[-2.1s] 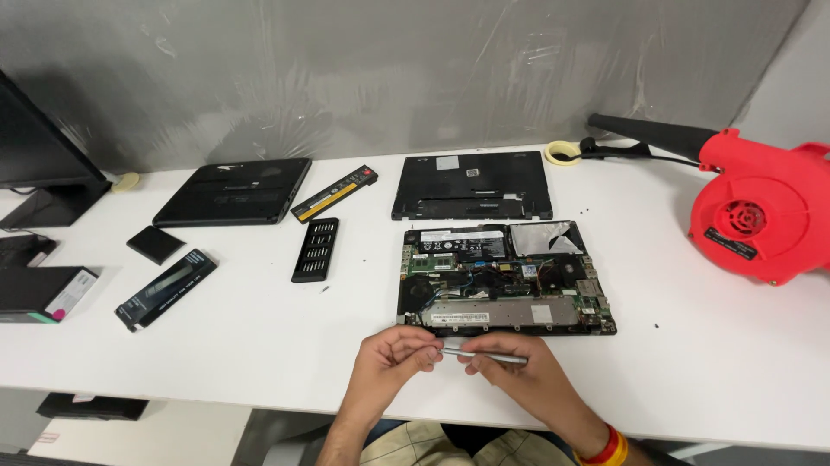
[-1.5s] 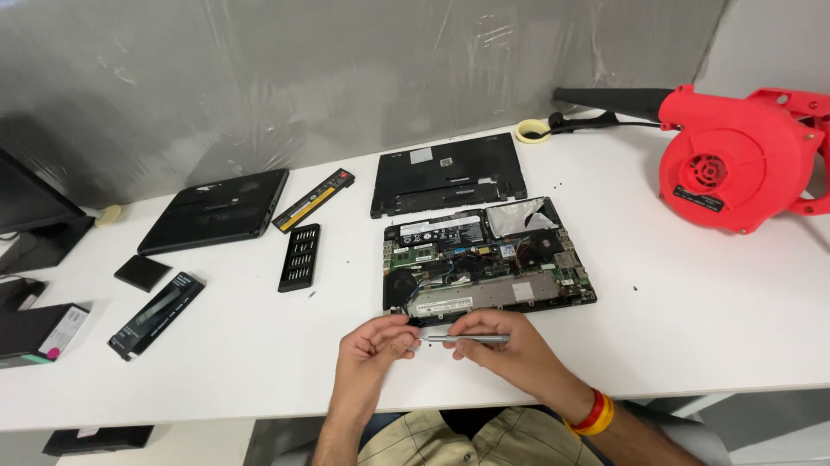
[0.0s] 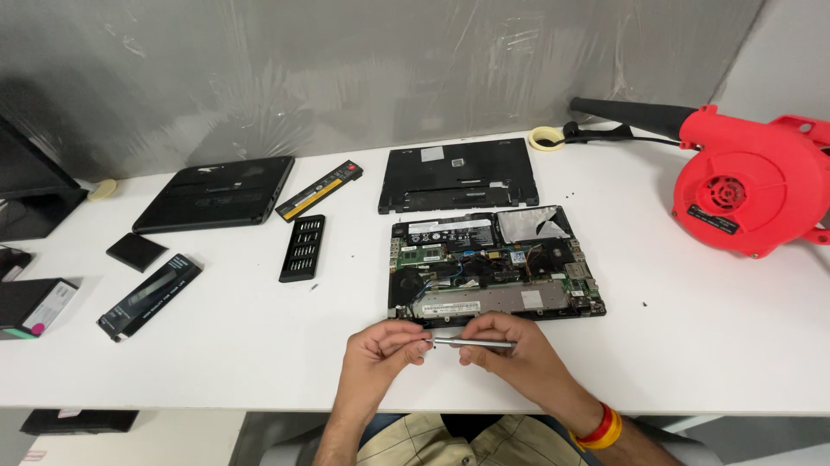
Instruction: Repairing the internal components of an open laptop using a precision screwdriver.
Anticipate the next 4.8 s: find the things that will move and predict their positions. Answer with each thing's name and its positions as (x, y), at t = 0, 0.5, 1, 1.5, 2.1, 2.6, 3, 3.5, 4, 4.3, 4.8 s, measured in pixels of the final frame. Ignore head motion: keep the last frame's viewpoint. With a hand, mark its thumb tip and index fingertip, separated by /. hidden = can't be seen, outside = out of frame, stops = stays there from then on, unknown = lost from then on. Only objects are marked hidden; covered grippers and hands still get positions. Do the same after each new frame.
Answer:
silver precision screwdriver: (472, 343) (472, 343) (470, 348) (470, 347) (534, 295) (531, 279) (498, 282) (488, 299) (480, 303) (480, 302) (486, 294)
left hand: (422, 345)/(423, 331) (421, 343)/(423, 331) (424, 349)/(425, 333) (424, 351)/(424, 325) (422, 350)/(423, 332) (417, 344)/(420, 328) (436, 326)/(437, 313) (440, 324)/(442, 311) (448, 337)/(453, 322) (452, 346)/(460, 325) (454, 345)/(460, 329)
right hand: (463, 355)/(463, 344) (464, 354)/(464, 345) (464, 351)/(462, 353) (462, 348)/(464, 354) (527, 301)/(525, 289) (534, 282)/(523, 272) (501, 275)/(491, 275) (493, 295)/(482, 290) (485, 297)/(477, 292) (484, 297)/(475, 291) (489, 289)/(482, 283)

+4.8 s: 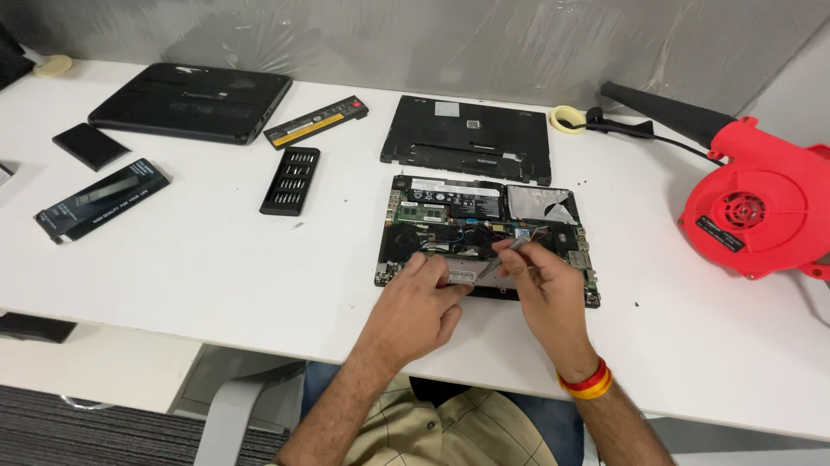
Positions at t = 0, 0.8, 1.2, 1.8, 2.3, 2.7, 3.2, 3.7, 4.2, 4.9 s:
silver precision screwdriver: (499, 260) (452, 297) (472, 289) (470, 292) (454, 297) (458, 296) (461, 295) (463, 293) (464, 293) (469, 282)
tiny black screw: (420, 309) (420, 309) (420, 309) (420, 309) (420, 309) (419, 308) (419, 308) (420, 306) (423, 305) (426, 291)
left hand: (455, 306)/(464, 291) (353, 282)/(381, 281) (407, 322)/(421, 314) (396, 307)/(416, 303) (393, 305)/(414, 303) (398, 304)/(414, 299) (419, 316)/(422, 305) (417, 314)/(422, 303) (419, 314)/(424, 302) (418, 311)/(420, 296)
right hand: (504, 256)/(497, 248) (455, 296)/(449, 291) (477, 284)/(470, 282) (475, 288)/(468, 285) (460, 295)/(453, 293) (466, 294)/(457, 290) (469, 294)/(459, 290) (471, 291)/(461, 289) (469, 292)/(459, 289) (477, 284)/(466, 277)

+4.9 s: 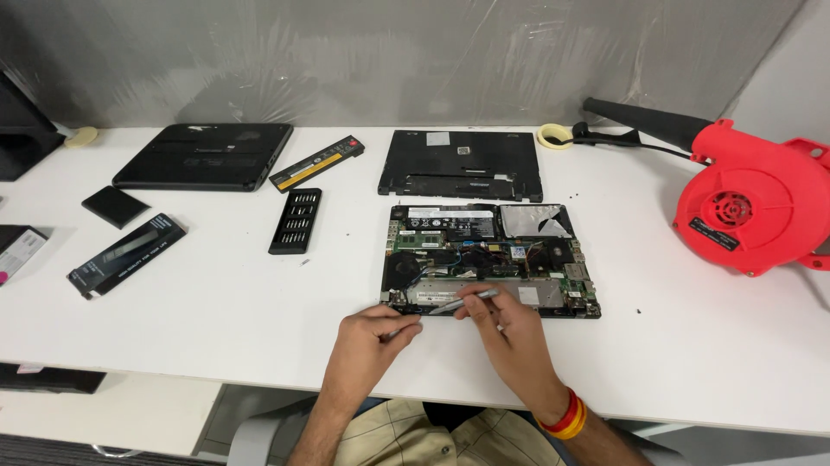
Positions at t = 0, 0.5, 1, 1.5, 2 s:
silver precision screwdriver: (463, 302) (474, 296) (469, 300) (469, 301) (504, 292)
left hand: (418, 334)/(419, 319) (416, 330)/(418, 319) (416, 330)/(417, 319) (432, 336)/(436, 302) (427, 343)/(436, 306)
right hand: (471, 303)/(461, 297) (479, 297)/(473, 288) (473, 301)/(467, 292) (470, 306)/(464, 297) (505, 293)/(498, 288)

